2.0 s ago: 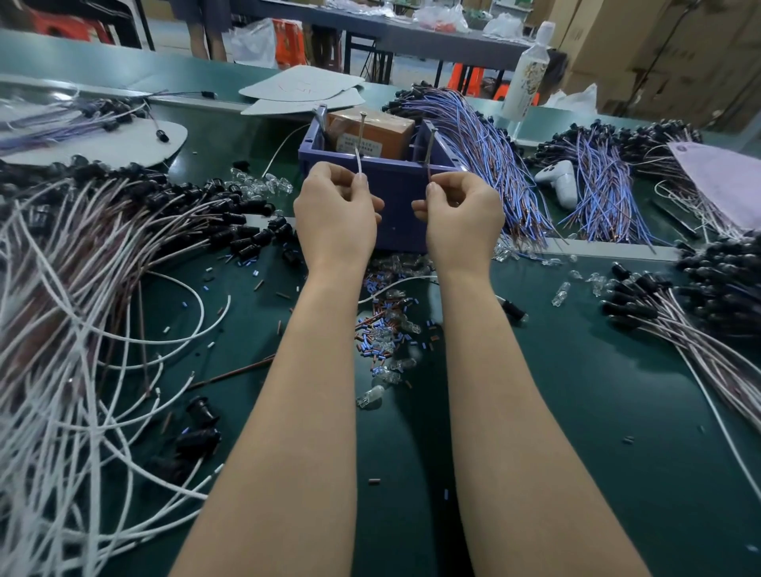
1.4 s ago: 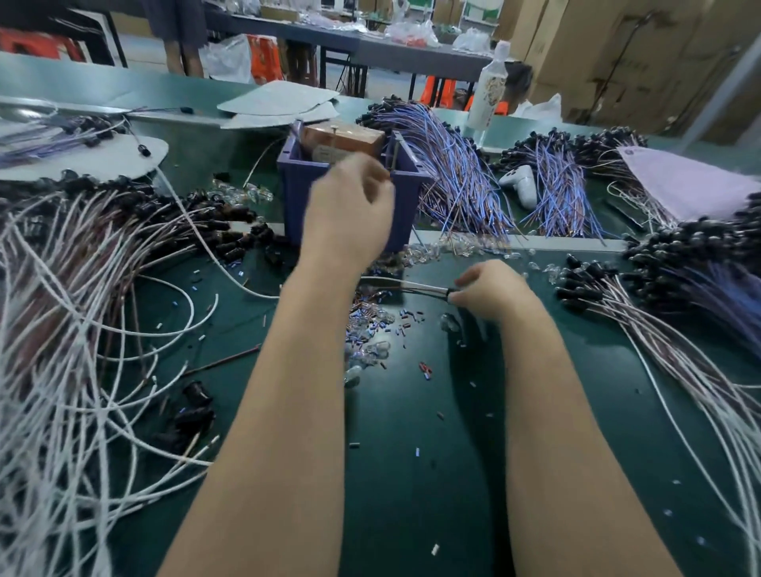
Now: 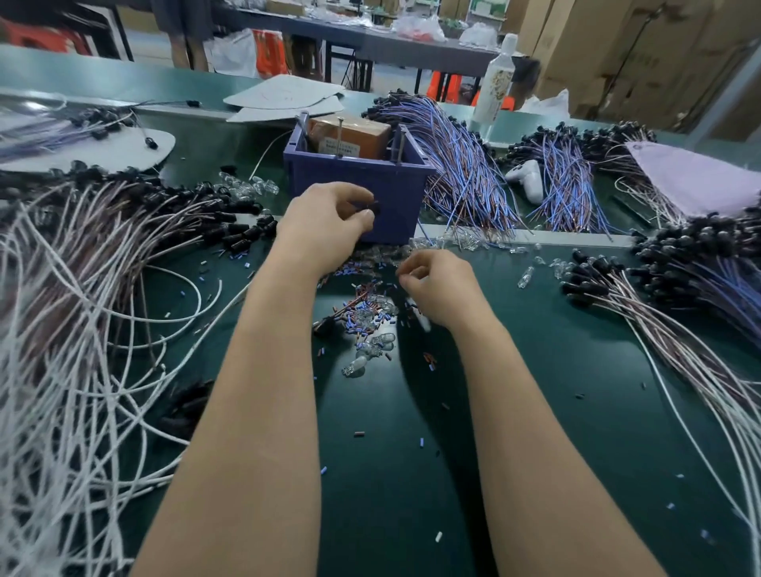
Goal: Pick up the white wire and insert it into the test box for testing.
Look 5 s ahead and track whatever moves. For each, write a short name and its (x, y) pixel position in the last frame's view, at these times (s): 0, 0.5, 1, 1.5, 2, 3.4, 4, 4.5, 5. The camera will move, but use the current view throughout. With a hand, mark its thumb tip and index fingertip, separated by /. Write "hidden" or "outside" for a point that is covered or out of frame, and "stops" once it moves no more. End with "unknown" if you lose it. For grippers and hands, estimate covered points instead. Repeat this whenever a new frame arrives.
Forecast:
white and brown wire with black socket: (354, 209) (361, 216) (384, 228) (390, 233) (398, 233) (376, 262) (361, 238) (330, 261) (380, 277)
small clear glass bulb: (402, 275) (405, 238) (402, 222) (406, 229) hidden hidden hidden hidden hidden
left hand: (371, 212)/(375, 199) (372, 231)/(383, 219) (389, 239)/(402, 226) (396, 240)/(409, 230) (401, 232)/(409, 230) (303, 181)/(332, 200) (300, 163)/(333, 186) (182, 142)/(211, 135) (312, 175)/(330, 190)
right hand: (405, 273)/(395, 274) (398, 243)/(395, 228) (410, 217)/(404, 212) (413, 221)/(408, 218) (415, 224)/(411, 225) (446, 252)/(442, 249) (373, 290)/(374, 289) (387, 297)/(379, 295) (435, 210)/(424, 205)

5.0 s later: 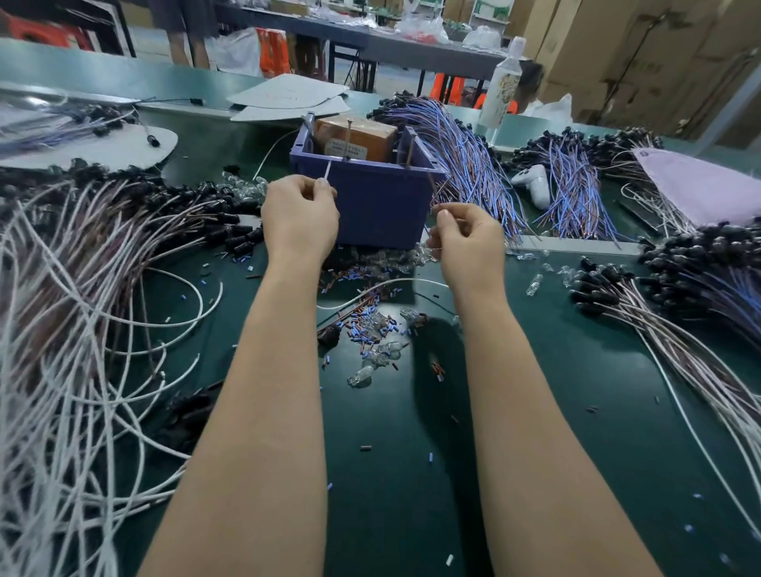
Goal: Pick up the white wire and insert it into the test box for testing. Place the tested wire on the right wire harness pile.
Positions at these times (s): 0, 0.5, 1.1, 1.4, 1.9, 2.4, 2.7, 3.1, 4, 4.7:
white and brown wire with black socket: (386, 283) (381, 273) (380, 271) (381, 270) (381, 271) (388, 288) (418, 302) (296, 278) (276, 296) (256, 299)
left hand: (319, 178)/(338, 193) (326, 169)/(343, 175) (334, 171)/(351, 177) (338, 171)/(354, 176) (340, 172)/(357, 177) (303, 145)/(283, 120) (448, 244)/(454, 242) (441, 243)/(444, 234) (432, 254)/(430, 269) (384, 219)/(390, 223)
right hand: (444, 215)/(433, 210) (431, 220)/(417, 202) (427, 219)/(414, 200) (428, 219)/(413, 201) (426, 225)/(412, 204) (455, 326)/(479, 328) (464, 339)/(464, 331) (441, 229)/(442, 237) (434, 244)/(434, 260) (460, 261)/(448, 227)

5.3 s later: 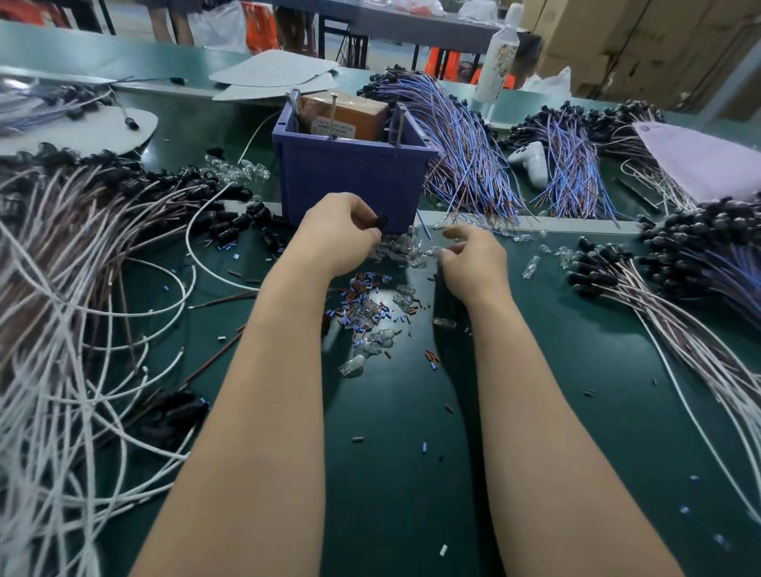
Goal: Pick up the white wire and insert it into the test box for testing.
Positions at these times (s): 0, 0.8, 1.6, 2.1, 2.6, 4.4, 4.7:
white and brown wire with black socket: (238, 285) (234, 283) (234, 289) (243, 290) (284, 252) (342, 215) (403, 174)
small clear glass bulb: (441, 249) (395, 222) (399, 218) hidden hidden hidden hidden
left hand: (380, 228)/(379, 219) (388, 235)/(392, 226) (393, 225)/(403, 223) (395, 222)/(398, 225) (424, 211)/(414, 263) unknown
right hand: (444, 249)/(442, 234) (402, 216)/(403, 214) (407, 214)/(402, 212) (404, 216)/(404, 220) (437, 205)/(434, 213) (460, 215)/(440, 236) (503, 204)/(483, 211)

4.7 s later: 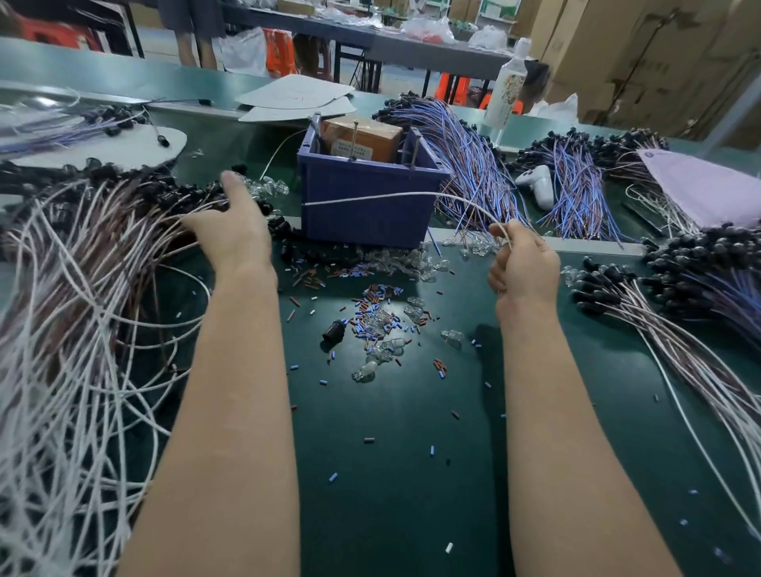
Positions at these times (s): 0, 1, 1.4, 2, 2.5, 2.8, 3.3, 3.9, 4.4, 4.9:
white and brown wire with black socket: (416, 194) (373, 290) (390, 344) (390, 342) (388, 346) (389, 347) (392, 330) (250, 350) (215, 356) (329, 304)
left hand: (225, 170)/(228, 203) (276, 160)/(313, 169) (349, 178)/(367, 188) (353, 172)/(371, 183) (351, 172)/(367, 182) (353, 171)/(368, 181) (300, 189)/(243, 165) (439, 250)/(437, 250) (352, 216)/(356, 213) (380, 223)/(378, 215)
right hand: (510, 224)/(491, 230) (470, 215)/(455, 212) (432, 192)/(428, 177) (422, 195)/(415, 180) (428, 192)/(418, 177) (424, 189)/(418, 173) (475, 291)/(460, 270) (438, 252)/(438, 255) (443, 248)/(439, 258) (381, 334)/(384, 328)

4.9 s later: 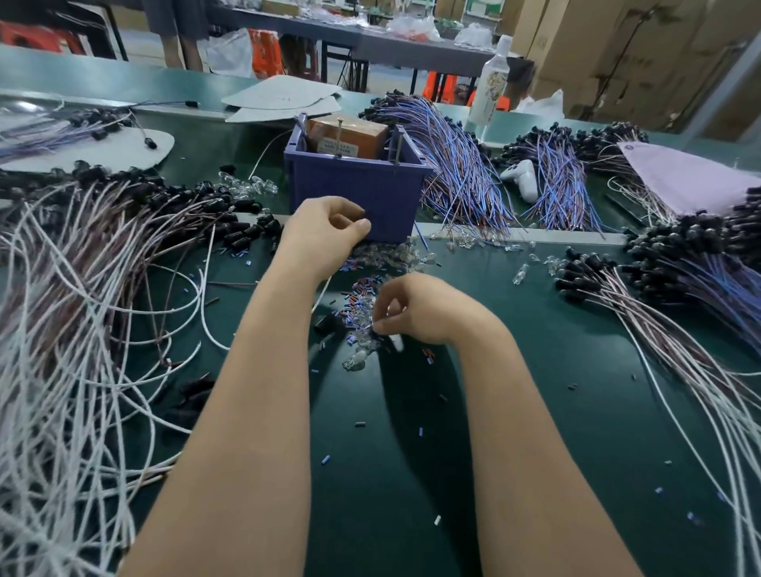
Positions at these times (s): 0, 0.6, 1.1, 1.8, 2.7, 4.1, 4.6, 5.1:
white and brown wire with black socket: (319, 297) (315, 308) (316, 307) (317, 311) (245, 335) (366, 219) (355, 226) (369, 231)
small clear glass bulb: hidden (353, 321) (366, 296) (393, 243) hidden hidden hidden hidden
left hand: (366, 217)/(364, 210) (349, 225)/(352, 214) (359, 234)/(364, 222) (383, 257)/(394, 247) (406, 231)/(406, 223) (283, 118)/(306, 135) (287, 152)/(314, 169) (258, 170)/(271, 179)
right hand: (370, 325)/(373, 319) (350, 334)/(345, 314) (367, 291)/(368, 289) (398, 239)/(392, 234) (412, 225)/(416, 225) (349, 294)/(349, 292) (372, 257)/(367, 255) (420, 218)/(419, 213)

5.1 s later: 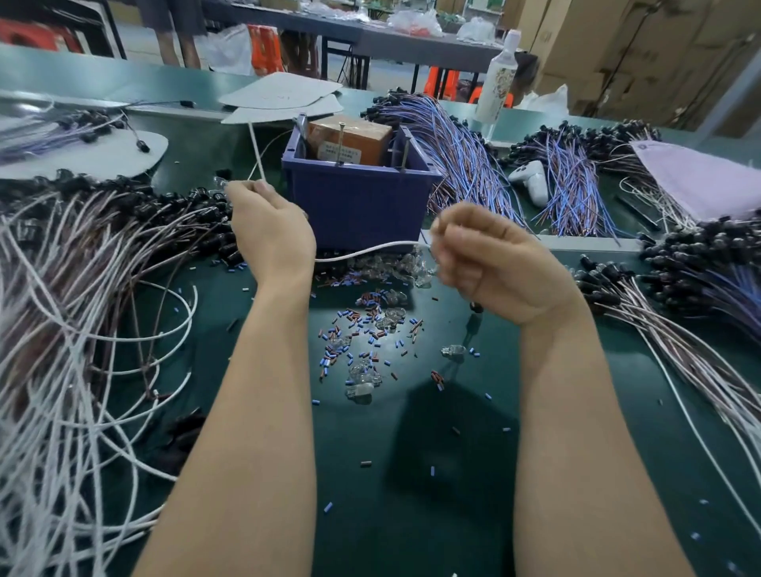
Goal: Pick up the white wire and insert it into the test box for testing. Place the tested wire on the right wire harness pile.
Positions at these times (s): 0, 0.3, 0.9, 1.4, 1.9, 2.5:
white and brown wire with black socket: (375, 247) (381, 262) (382, 270) (383, 273) (373, 275) (298, 310)
left hand: (253, 180)/(268, 189) (319, 186)/(327, 200) (340, 195)/(345, 210) (349, 197)/(354, 212) (321, 188)/(324, 205) (446, 260)/(441, 259)
right hand: (431, 235)/(431, 231) (432, 199)/(430, 196) (411, 189)/(407, 173) (411, 186)/(404, 173) (420, 198)/(403, 191) (462, 270)/(451, 267)

